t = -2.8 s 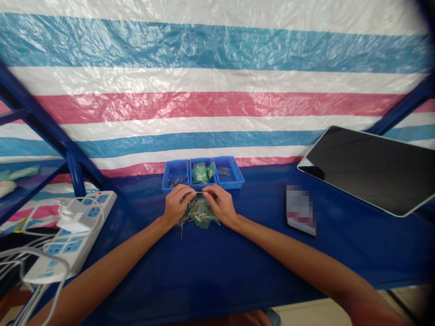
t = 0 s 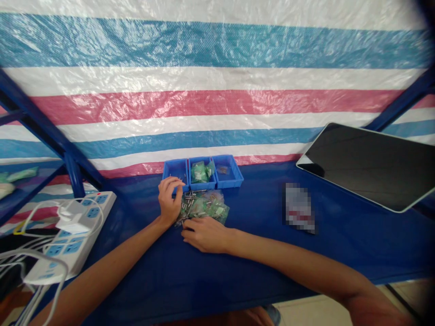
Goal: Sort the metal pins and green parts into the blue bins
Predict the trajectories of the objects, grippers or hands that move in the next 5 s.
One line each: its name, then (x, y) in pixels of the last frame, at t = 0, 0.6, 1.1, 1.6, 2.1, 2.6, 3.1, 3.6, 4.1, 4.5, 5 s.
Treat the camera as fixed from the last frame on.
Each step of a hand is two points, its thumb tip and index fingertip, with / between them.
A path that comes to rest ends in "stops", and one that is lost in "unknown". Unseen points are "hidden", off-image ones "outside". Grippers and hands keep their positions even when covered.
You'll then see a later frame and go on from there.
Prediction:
left hand: (180, 187)/(184, 187) (181, 188)/(185, 189) (181, 187)/(184, 188) (193, 193)/(195, 189) (195, 193)/(195, 192) (193, 194)/(193, 192) (193, 194)/(194, 196) (193, 194)/(194, 191) stops
right hand: (185, 243)/(186, 237) (189, 228)/(192, 225) (204, 209)/(200, 208) (207, 189)/(205, 191) (205, 192)/(202, 192) (205, 193)/(202, 195) (205, 193)/(202, 194) (205, 194)/(202, 198) (205, 193)/(204, 192) (205, 193)/(203, 194) (204, 194)/(202, 196)

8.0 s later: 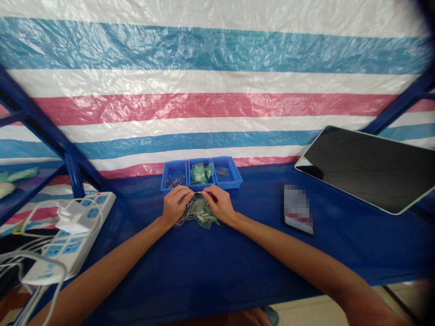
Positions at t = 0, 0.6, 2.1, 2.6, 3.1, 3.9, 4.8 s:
left hand: (192, 195)/(194, 195) (190, 194)/(193, 190) (185, 190)/(190, 189) (186, 191)/(191, 190) (192, 193)/(195, 190) stops
right hand: (205, 194)/(202, 196) (203, 195)/(201, 198) (198, 201)/(195, 199) (200, 198)/(197, 198) (205, 192)/(202, 193) stops

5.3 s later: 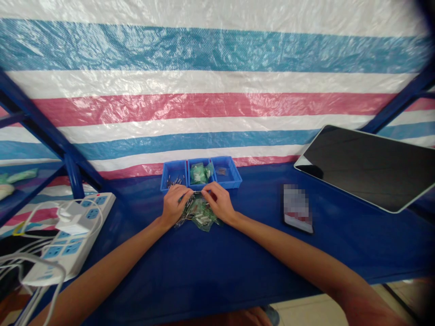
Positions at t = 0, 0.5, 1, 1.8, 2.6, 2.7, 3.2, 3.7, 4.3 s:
right hand: (204, 192)/(203, 195) (205, 193)/(202, 196) (204, 193)/(201, 195) (205, 193)/(202, 196) (203, 195)/(199, 197) (203, 194)/(200, 196) (203, 195)/(200, 197) (200, 200)/(197, 196) (205, 193)/(202, 197)

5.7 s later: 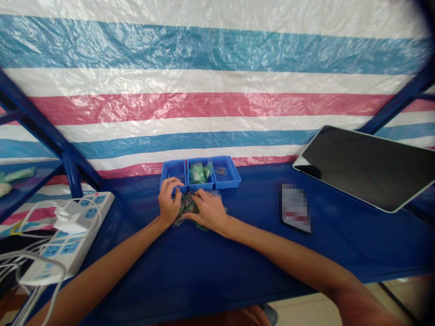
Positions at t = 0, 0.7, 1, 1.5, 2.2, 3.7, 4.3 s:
thin metal pin: hidden hidden (190, 202) (199, 193) stops
left hand: (178, 189)/(183, 187) (179, 190)/(184, 190) (180, 190)/(185, 191) (195, 197)/(197, 191) (189, 195)/(191, 197) (191, 196)/(191, 198) (190, 196)/(193, 192)
right hand: (183, 216)/(192, 202) (184, 212)/(192, 202) (190, 203)/(196, 205) (204, 191)/(208, 201) (202, 197)/(200, 199) stops

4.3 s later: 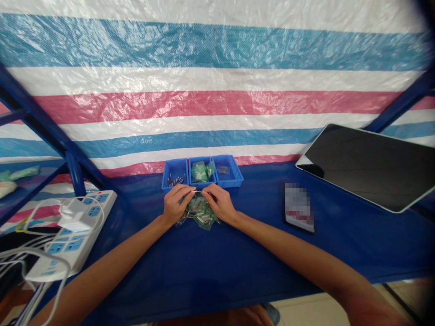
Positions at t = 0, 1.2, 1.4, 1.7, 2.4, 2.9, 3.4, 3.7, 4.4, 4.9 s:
thin metal pin: (198, 191) (197, 191) (196, 191) (194, 193) (198, 190) (184, 179) hidden hidden hidden hidden
left hand: (193, 194)/(195, 191) (190, 191)/(191, 183) (190, 191)/(190, 185) (190, 192)/(189, 185) (193, 193)/(193, 191) (183, 187)/(184, 182) (182, 185)/(186, 182) (183, 187)/(188, 186) (185, 188)/(190, 189) (185, 188)/(190, 190)
right hand: (205, 194)/(202, 196) (206, 193)/(201, 195) (206, 194)/(201, 194) (202, 198)/(199, 194) (206, 193)/(204, 194) (205, 195)/(199, 193) (203, 195)/(198, 195) (198, 202)/(192, 198) (198, 202)/(193, 197) (202, 197)/(197, 195)

